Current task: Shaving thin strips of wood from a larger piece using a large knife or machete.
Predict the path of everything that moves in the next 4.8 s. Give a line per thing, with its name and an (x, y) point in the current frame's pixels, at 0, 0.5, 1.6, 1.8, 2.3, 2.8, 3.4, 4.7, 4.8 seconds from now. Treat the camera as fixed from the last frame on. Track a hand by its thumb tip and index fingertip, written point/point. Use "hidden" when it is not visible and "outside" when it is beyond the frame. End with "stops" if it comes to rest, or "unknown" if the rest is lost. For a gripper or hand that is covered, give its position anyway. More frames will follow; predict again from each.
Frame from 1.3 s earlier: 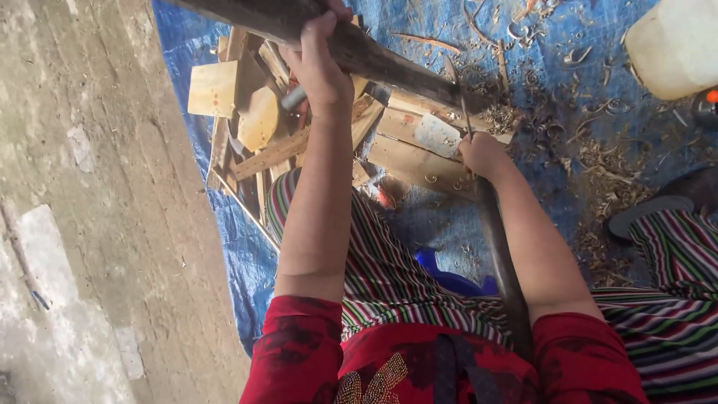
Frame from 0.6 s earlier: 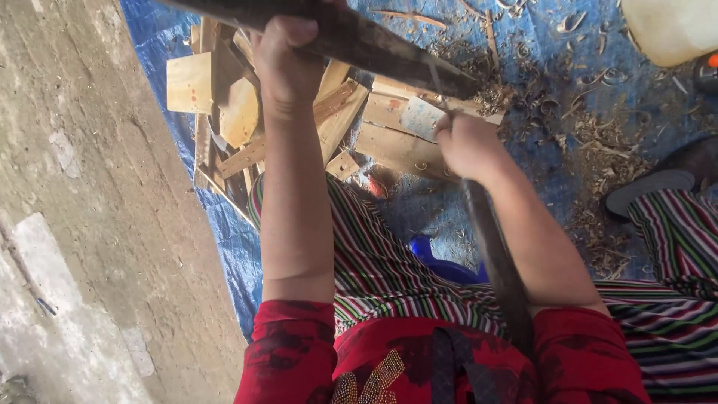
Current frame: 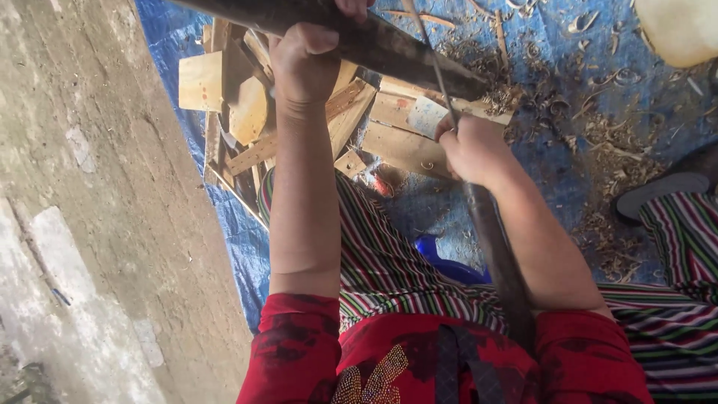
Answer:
long dark tapered piece of wood: (331, 31) (328, 24) (324, 16) (310, 9) (304, 7) outside (332, 19) (332, 39) (336, 41)
large knife with long dark handle: (479, 202) (482, 203) (491, 198) (494, 196) (491, 197) (501, 199) (506, 204) (493, 204) (490, 205)
left hand: (331, 44)/(342, 14) (320, 43)/(330, 14) (320, 26)/outside (309, 14)/outside (317, 22)/outside (333, 8)/outside outside (278, 0)/outside (281, 2)/outside
right hand: (451, 141)/(438, 146) (454, 140)/(440, 145) (462, 128)/(458, 139) (475, 126)/(471, 143) (473, 121)/(470, 142) (480, 146)/(482, 154) (483, 146)/(481, 159) (471, 141)/(458, 150) (467, 143)/(456, 151)

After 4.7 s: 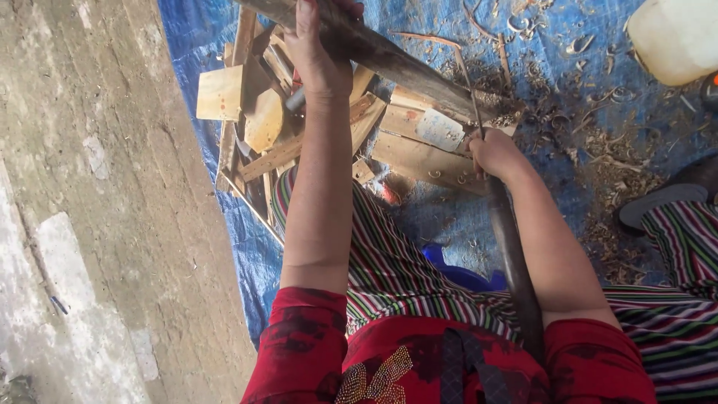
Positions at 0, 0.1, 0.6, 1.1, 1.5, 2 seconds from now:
long dark tapered piece of wood: (353, 40) (357, 43) (363, 34) (358, 29) (346, 34) (337, 37)
large knife with long dark handle: (500, 208) (497, 209) (507, 209) (493, 202) (477, 215) (475, 217)
left hand: (306, 3)/outside (309, 4)/outside (321, 9)/outside (327, 3)/outside (299, 0)/outside (297, 4)/(319, 13)
right hand: (479, 145)/(467, 155) (476, 147)/(464, 156) (487, 150)/(478, 160) (469, 147)/(458, 152) (439, 154)/(431, 158) (435, 154)/(431, 158)

